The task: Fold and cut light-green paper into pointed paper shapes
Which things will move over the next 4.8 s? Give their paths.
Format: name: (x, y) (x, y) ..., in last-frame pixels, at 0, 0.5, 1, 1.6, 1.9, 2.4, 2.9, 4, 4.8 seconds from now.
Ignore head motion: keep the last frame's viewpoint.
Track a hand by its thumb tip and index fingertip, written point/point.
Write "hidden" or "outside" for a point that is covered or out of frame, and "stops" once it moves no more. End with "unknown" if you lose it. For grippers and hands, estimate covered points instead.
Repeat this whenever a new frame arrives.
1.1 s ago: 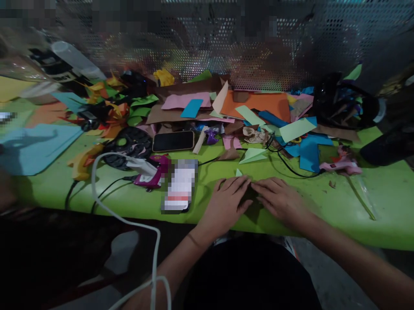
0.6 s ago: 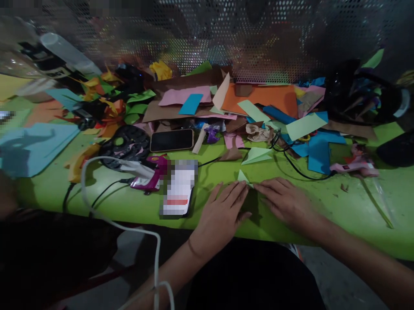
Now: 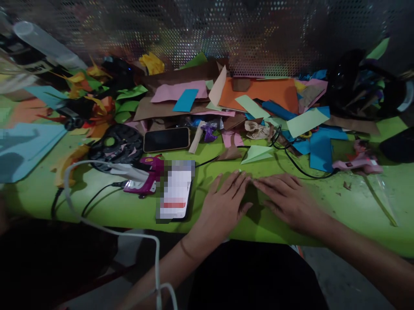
small folded light-green paper: (246, 177) (245, 177) (248, 172) (252, 171) (251, 176) (252, 171) (249, 176) (250, 175) (251, 170)
left hand: (251, 201)/(250, 178) (246, 194)/(245, 171) (249, 197)/(250, 176) (252, 191)/(250, 170) (252, 199)/(250, 175) (251, 196)/(250, 173) (253, 201)/(250, 175) stops
right hand: (263, 198)/(253, 182) (260, 194)/(251, 179) (260, 190)/(251, 172) (262, 187)/(256, 172) (262, 194)/(254, 176) (260, 192)/(256, 173) (260, 196)/(255, 176) (259, 194)/(255, 174) (259, 192)/(255, 174)

